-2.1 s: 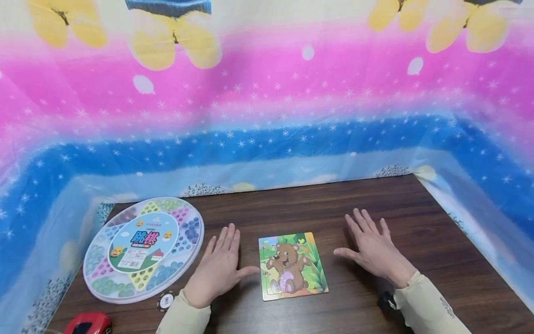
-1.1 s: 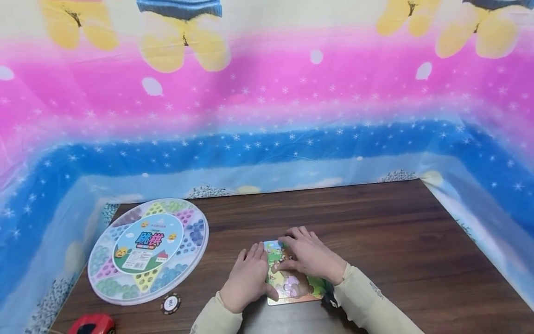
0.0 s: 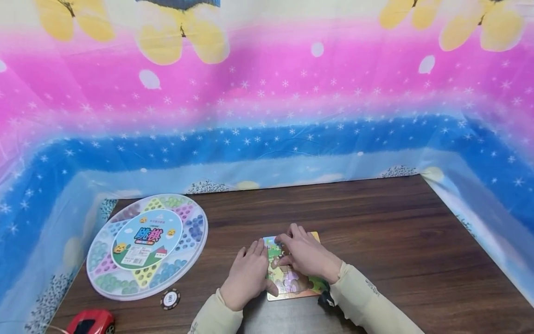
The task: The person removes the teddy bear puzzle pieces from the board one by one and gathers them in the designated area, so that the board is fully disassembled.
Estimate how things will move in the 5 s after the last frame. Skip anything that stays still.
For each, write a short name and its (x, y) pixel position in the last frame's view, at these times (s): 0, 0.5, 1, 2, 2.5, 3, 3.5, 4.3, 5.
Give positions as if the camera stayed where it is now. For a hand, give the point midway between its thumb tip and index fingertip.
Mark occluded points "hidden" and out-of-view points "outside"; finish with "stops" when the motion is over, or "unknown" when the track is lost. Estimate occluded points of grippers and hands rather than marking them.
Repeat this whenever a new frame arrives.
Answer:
blue and green corner puzzle piece: (274, 247) (274, 247) (274, 247) (274, 247) (273, 246) (274, 246) (272, 245) (332, 226) (345, 235)
right hand: (270, 247) (272, 247) (269, 247) (271, 246) (271, 246) (268, 244) (268, 241) (324, 218) (337, 227)

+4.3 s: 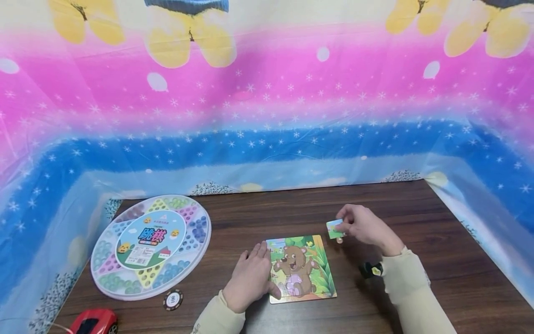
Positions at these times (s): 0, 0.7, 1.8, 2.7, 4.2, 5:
blue and green corner puzzle piece: (335, 229) (349, 239) (349, 241) (349, 242) hidden (349, 241)
right hand: (327, 222) (340, 231) (340, 234) (341, 234) (306, 239) (292, 248)

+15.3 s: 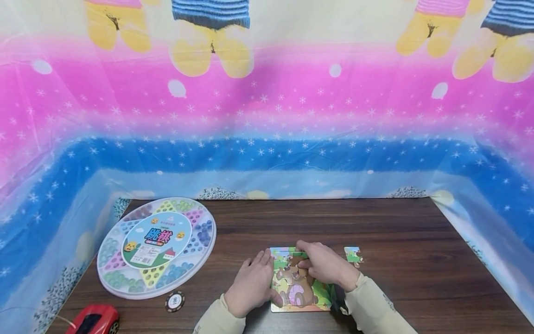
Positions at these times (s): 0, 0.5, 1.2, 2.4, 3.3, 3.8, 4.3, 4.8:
green and brown edge puzzle piece: (298, 255) (298, 255) (298, 259) (296, 257) (330, 225) (363, 232) (379, 244) (376, 250)
right hand: (296, 256) (292, 256) (292, 260) (288, 256) (324, 221) (356, 226) (371, 238) (369, 243)

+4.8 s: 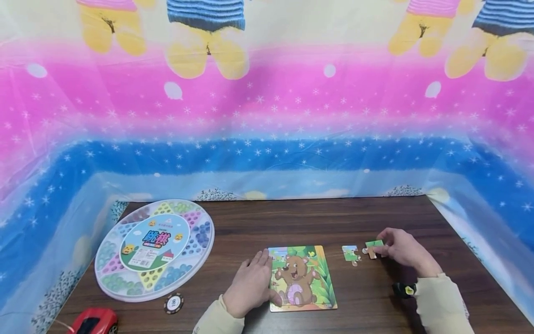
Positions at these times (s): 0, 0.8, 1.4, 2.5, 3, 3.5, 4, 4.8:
right hand: (366, 242) (367, 242) (367, 242) (367, 243) (366, 243) (365, 242) (361, 239) (332, 244)

